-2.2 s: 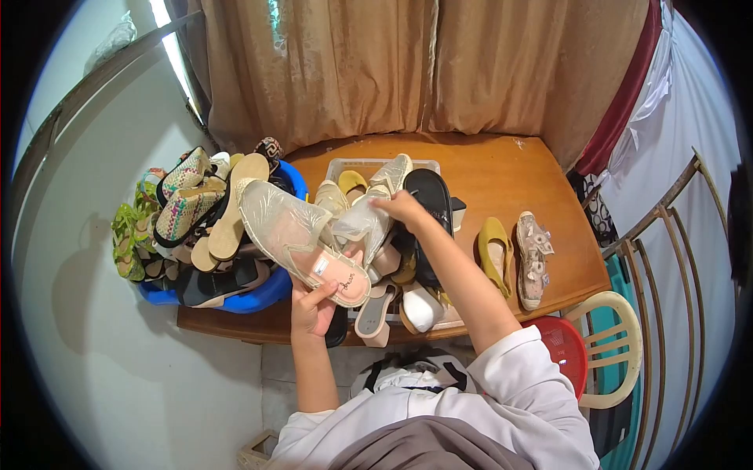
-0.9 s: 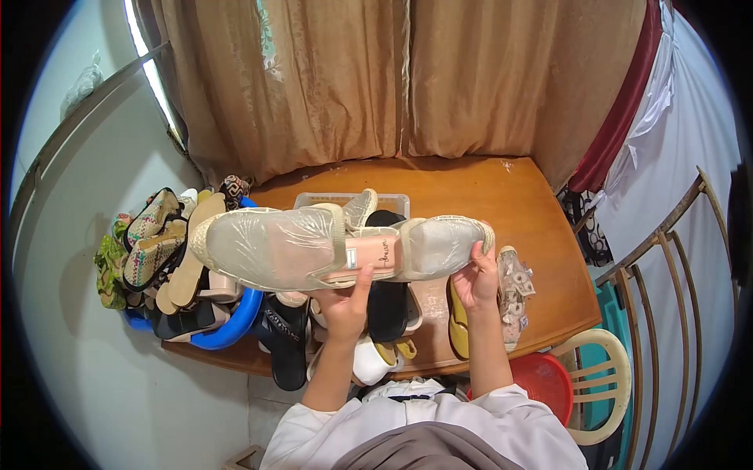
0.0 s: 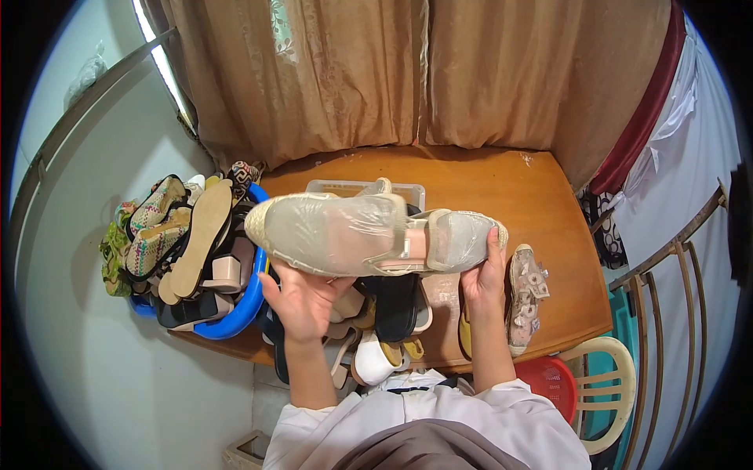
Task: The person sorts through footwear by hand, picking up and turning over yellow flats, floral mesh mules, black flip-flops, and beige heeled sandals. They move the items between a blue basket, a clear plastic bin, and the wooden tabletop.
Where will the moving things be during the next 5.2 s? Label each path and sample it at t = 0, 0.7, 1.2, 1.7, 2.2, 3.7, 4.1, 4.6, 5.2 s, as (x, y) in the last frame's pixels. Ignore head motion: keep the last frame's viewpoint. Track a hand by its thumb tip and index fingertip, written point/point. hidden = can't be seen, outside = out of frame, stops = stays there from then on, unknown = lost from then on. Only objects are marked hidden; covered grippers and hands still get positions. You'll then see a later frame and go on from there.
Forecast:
beige mesh mule: (339, 235) (348, 261) (365, 262) (371, 270) (367, 271) (380, 314) (381, 311) (393, 311) (436, 291)
beige mesh mule: (456, 241) (464, 246) (467, 246) (472, 241) (469, 249) (476, 271) (467, 268) (462, 253) (451, 209)
left hand: (257, 276)/(300, 224) (297, 270)/(303, 252) (284, 255)/(303, 241) (296, 269)/(318, 251) (298, 268)/(318, 253) (335, 285)/(374, 284) (339, 284)/(372, 284) (374, 315)/(389, 289) (449, 322)/(414, 262)
right hand: (495, 231)/(490, 222) (525, 235)/(495, 218) (523, 224)/(495, 215) (533, 215)/(509, 202) (538, 221)/(522, 205) (538, 229)/(521, 224) (528, 223)/(508, 220) (506, 211)/(479, 210) (451, 268)/(446, 245)

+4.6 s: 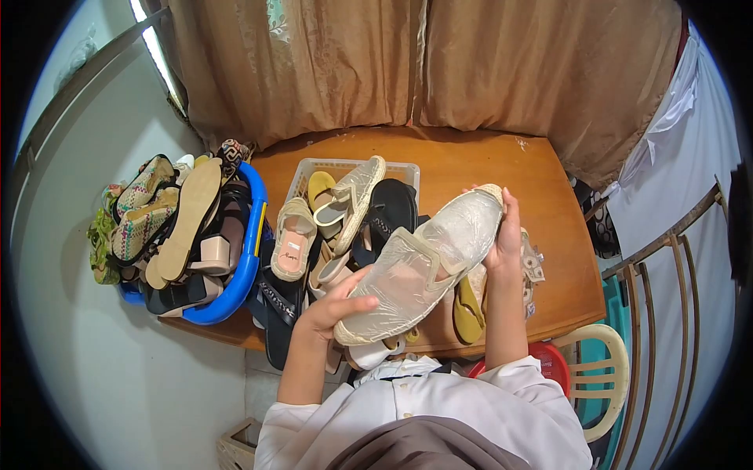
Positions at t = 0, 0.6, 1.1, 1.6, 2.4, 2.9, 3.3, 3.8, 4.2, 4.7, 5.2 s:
beige mesh mule: (389, 290) (434, 270) (531, 298) (552, 310) (548, 306) (549, 304) (546, 299) (549, 306) stops
beige mesh mule: (460, 231) (448, 183) (545, 224) (560, 271) (547, 266) stops
beige mesh mule: (356, 199) (356, 199) (356, 199) (356, 199) (356, 199) (356, 199) (356, 199) (356, 199) (356, 199) (354, 195) (327, 206)
left hand: (370, 294)/(385, 268) (448, 302)/(412, 239) (368, 280)/(363, 255) (313, 268)/(324, 254) (331, 273)/(342, 262) (335, 270)/(346, 262) (317, 278)/(328, 271) (313, 284)/(314, 275) (325, 265)/(319, 256) (364, 237)/(344, 222) (326, 209)/(327, 204)
right hand: (505, 189)/(478, 188) (450, 245)/(444, 222) (545, 274)/(549, 253) (561, 292)/(561, 288) (555, 286)/(563, 284) (562, 282)/(572, 276) (553, 279)/(563, 272) (520, 257)/(528, 246) (421, 277)/(424, 261) (431, 296)/(434, 285) (381, 326)/(395, 284)

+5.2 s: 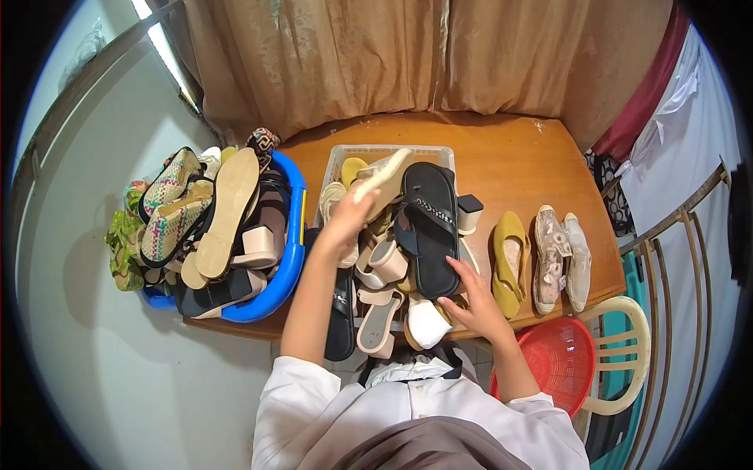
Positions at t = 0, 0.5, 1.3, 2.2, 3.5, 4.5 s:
beige mesh mule: (376, 189) (323, 207) (324, 211) (321, 214) stops
white flat shoe: (427, 322) (427, 322) (425, 322) (412, 294) (371, 296) (370, 297)
yellow slingback flat: hidden (419, 286) (419, 286) hidden (429, 296) (472, 282)
left hand: (380, 191)/(375, 187) (340, 256)/(330, 226) (361, 279)/(354, 255) (334, 280)/(331, 252) (352, 306)/(331, 278) (362, 310)/(345, 283)
right hand: (442, 303)/(453, 261) (435, 274)/(446, 239) (438, 346)/(415, 313) (411, 316)/(401, 270) (436, 337)/(459, 312) (529, 288)/(532, 268)

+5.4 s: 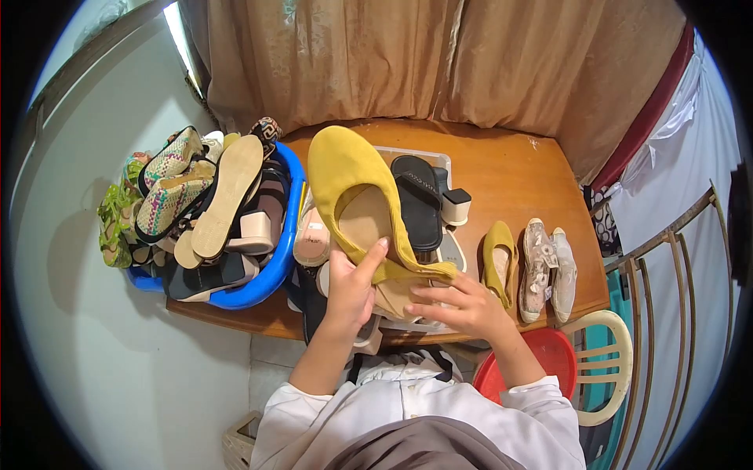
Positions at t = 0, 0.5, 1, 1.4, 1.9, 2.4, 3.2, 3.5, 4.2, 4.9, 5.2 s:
yellow slingback flat: (368, 217) (412, 224) (427, 224) (437, 248) (338, 228) (342, 237) (326, 230) (312, 232) (330, 216) (372, 203) (393, 233)
yellow slingback flat: hidden hidden hidden hidden hidden hidden hidden (383, 247) (472, 203) (468, 207) (463, 208)
left hand: (386, 250)/(365, 217) (410, 276)/(388, 220) (412, 247)/(391, 211) (409, 252)/(406, 225) (286, 217)/(295, 201) (300, 227)/(301, 210) (297, 229)/(285, 213) (278, 234)/(270, 218) (306, 218)/(281, 204) (352, 187)/(328, 153) (381, 215)/(371, 175)
right hand: (436, 310)/(422, 306) (439, 242)/(446, 226) (442, 240)/(454, 209) (458, 236)/(453, 208) (432, 261)/(430, 253) (408, 274)/(406, 264) (413, 266)/(401, 253) (415, 256)/(400, 241) (530, 239)/(535, 223) (511, 271)/(520, 267) (490, 274)/(493, 278)

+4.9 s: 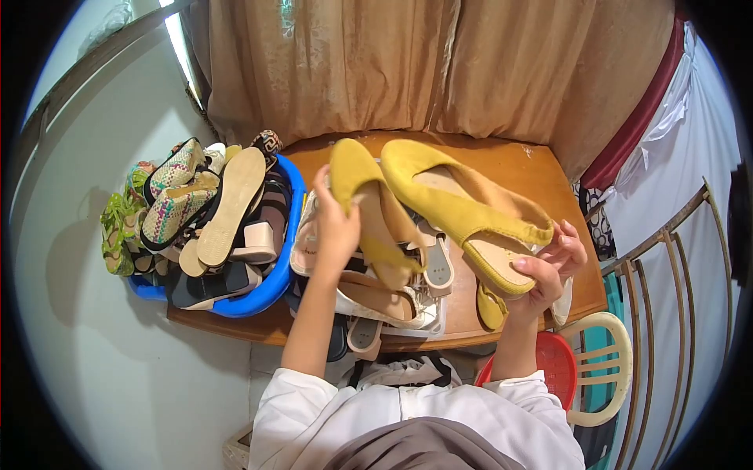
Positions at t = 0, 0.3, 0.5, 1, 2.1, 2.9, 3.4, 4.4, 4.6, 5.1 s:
yellow slingback flat: (372, 213) (392, 241) (395, 251) hidden (383, 233) (388, 249) (407, 223) (393, 236) (376, 236) (378, 243)
yellow slingback flat: (461, 213) (457, 215) (457, 212) (398, 216) (445, 268) (487, 269) (500, 243) (455, 254) (446, 255) (434, 257)
left hand: (352, 198)/(329, 165) (381, 224)/(371, 186) (391, 231)/(385, 203) (395, 250)/(383, 216) (432, 269)/(424, 225) (400, 202)/(383, 191) (374, 175)/(377, 159) (323, 245)/(324, 222) (312, 250)/(313, 225) (327, 258)/(324, 235)
right hand: (504, 271)/(512, 267) (485, 276)/(487, 279) (470, 283)/(476, 290) (453, 269)/(462, 232) (461, 240)/(450, 232) (544, 243)/(528, 234) (557, 260)/(567, 234) (511, 256)/(510, 232) (520, 248)/(519, 229) (513, 241)/(497, 227)

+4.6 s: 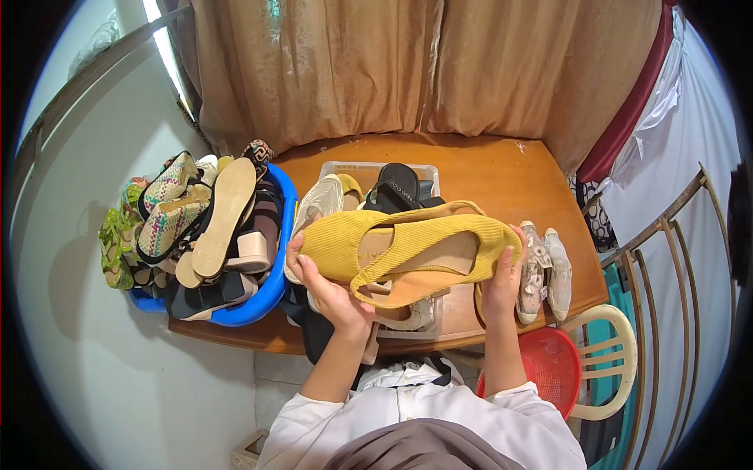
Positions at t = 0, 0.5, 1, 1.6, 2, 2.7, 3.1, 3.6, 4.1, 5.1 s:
yellow slingback flat: (364, 241) (366, 248) (389, 251) (423, 257) (425, 248) (501, 269) (488, 292) (490, 293) (471, 281) (495, 277)
yellow slingback flat: (437, 256) (425, 259) (445, 256) (465, 267) (465, 258) (518, 240) (490, 262) (493, 265) (474, 252) (499, 252)
left hand: (300, 258)/(301, 233) (315, 265)/(312, 243) (345, 243)/(336, 236) (385, 234)/(400, 239) (388, 224)/(397, 225) (473, 251)/(475, 243) (468, 255)/(470, 254) (451, 256)/(453, 256) (449, 256)/(451, 255) (454, 258)/(456, 259)
right hand: (511, 247)/(510, 226) (504, 240)/(488, 226) (518, 227)/(499, 216) (528, 217)/(497, 227) (526, 211)/(493, 218) (521, 245)/(527, 233) (499, 263)/(498, 259) (505, 263)/(504, 259) (485, 251)/(484, 248) (485, 292)/(510, 252)

